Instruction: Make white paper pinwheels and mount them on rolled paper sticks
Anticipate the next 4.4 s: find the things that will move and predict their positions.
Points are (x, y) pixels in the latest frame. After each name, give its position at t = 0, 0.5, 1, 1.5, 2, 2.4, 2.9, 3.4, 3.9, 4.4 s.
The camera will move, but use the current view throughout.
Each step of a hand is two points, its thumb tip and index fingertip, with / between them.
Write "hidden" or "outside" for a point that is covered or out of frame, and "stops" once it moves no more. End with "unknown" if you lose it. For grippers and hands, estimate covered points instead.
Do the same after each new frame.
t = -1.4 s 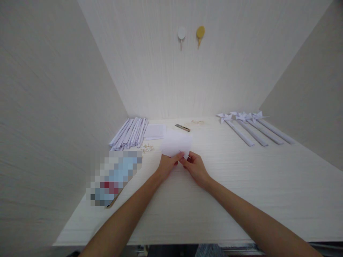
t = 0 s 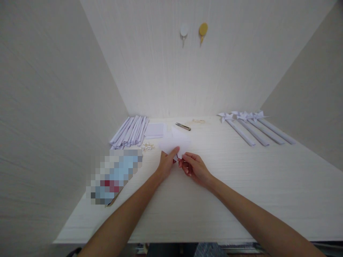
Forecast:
left hand: (180, 147)/(178, 153) (179, 147)/(176, 150) (178, 146)/(175, 149) (180, 147)/(178, 147) (180, 148)/(178, 145) (179, 146)/(176, 148) (180, 148)/(178, 149) (183, 148)/(179, 152) (174, 144)/(171, 148) (183, 151)/(181, 151)
right hand: (181, 155)/(181, 162) (179, 157)/(182, 162) (178, 160)/(181, 159) (177, 158)/(183, 163) (177, 159)/(183, 164) (177, 157)/(180, 164) (178, 157)/(184, 164) (177, 157)/(178, 161) (180, 155)/(181, 159) (191, 148)/(194, 153)

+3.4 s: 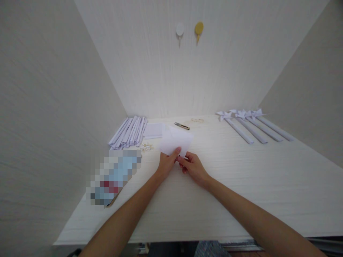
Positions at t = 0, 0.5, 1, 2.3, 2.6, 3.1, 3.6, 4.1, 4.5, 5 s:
left hand: (181, 148)/(178, 152) (173, 143)/(170, 148) (181, 150)/(179, 150) (179, 147)/(177, 153) (179, 147)/(176, 152) (180, 148)/(177, 154) (180, 147)/(177, 149) (173, 143)/(171, 148) (179, 148)/(176, 149) (182, 150)/(179, 149)
right hand: (176, 157)/(177, 160) (179, 155)/(180, 158) (190, 147)/(193, 152) (176, 159)/(180, 162) (177, 160)/(182, 160) (177, 157)/(182, 162) (178, 156)/(184, 160) (178, 156)/(181, 158) (188, 148)/(192, 151) (189, 146)/(192, 153)

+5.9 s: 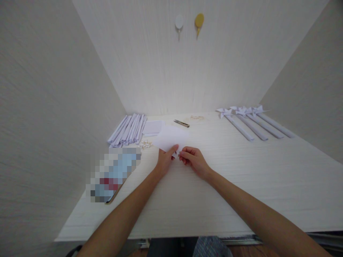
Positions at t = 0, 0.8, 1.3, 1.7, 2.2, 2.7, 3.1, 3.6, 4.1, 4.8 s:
white paper square (pinwheel head): (173, 140) (172, 140) (172, 140) (174, 140) (174, 143) (174, 141) (174, 141) (176, 142) (179, 145) (180, 145)
left hand: (179, 145)/(175, 147) (177, 145)/(175, 145) (178, 145)/(174, 145) (179, 147)/(177, 144) (173, 141)/(171, 139) (172, 141)/(169, 136) (173, 141)/(170, 136) (176, 143)/(173, 140) (179, 145)/(178, 143) (181, 147)/(180, 143)
right hand: (179, 153)/(181, 158) (177, 157)/(181, 158) (177, 159)/(179, 158) (175, 156)/(181, 160) (173, 159)/(179, 162) (181, 154)/(178, 147) (184, 154)/(178, 152) (181, 150)/(180, 150) (182, 148)/(184, 151) (183, 148)/(184, 151)

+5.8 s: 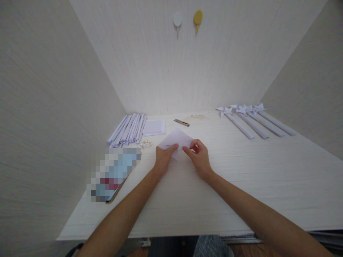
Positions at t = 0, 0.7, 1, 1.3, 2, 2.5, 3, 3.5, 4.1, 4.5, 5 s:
white paper square (pinwheel head): (177, 143) (181, 145) (181, 146) (183, 150) (179, 146) (175, 143) (174, 142) (176, 143) stops
left hand: (178, 144)/(176, 140) (182, 146)/(181, 143) (176, 143)/(179, 144) (182, 151)/(181, 152) (178, 146)/(177, 143) (175, 142)/(174, 141) (176, 143)/(175, 142) (178, 144)/(177, 144) (179, 144)/(178, 145) stops
right hand: (183, 147)/(191, 148) (183, 146)/(194, 142) (185, 145)/(195, 139) (186, 151)/(190, 136) (191, 142)/(196, 129) (186, 152)/(185, 144) (181, 150)/(181, 150) (184, 143)/(181, 148) (182, 145)/(181, 149) stops

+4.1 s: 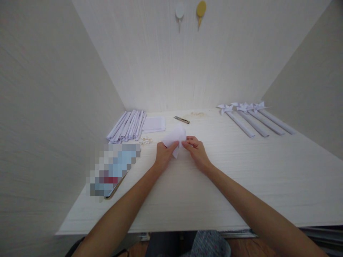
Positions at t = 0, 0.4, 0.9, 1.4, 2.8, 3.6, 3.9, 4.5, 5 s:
white paper square (pinwheel head): (177, 140) (177, 141) (178, 141) (178, 141) (175, 139) (182, 143) (183, 150) (181, 148) (174, 141)
left hand: (179, 142)/(178, 142) (179, 143)/(179, 143) (179, 143)/(179, 145) (179, 143)/(178, 143) (176, 140)/(175, 139) (181, 144)/(182, 142) (184, 151)/(185, 148) (182, 148)/(181, 145) (174, 139)/(172, 137)
right hand: (182, 142)/(180, 146) (181, 143)/(181, 147) (181, 144)/(181, 147) (181, 144)/(181, 147) (180, 147)/(191, 137) (186, 143)/(193, 133) (186, 150)/(187, 134) (186, 144)/(191, 131) (182, 153)/(181, 147)

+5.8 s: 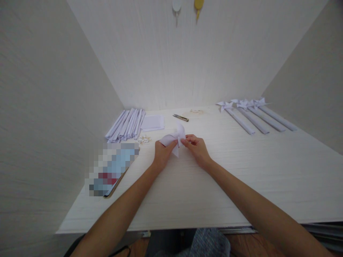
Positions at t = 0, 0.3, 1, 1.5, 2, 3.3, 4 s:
white paper square (pinwheel head): (176, 139) (176, 140) (177, 140) (177, 139) (177, 140) (180, 139) (182, 145)
right hand: (181, 140)/(181, 144) (180, 140)/(182, 145) (180, 141)/(182, 145) (180, 141)/(183, 146) (180, 142)/(183, 146) (183, 141)/(192, 135) (185, 146)/(189, 134)

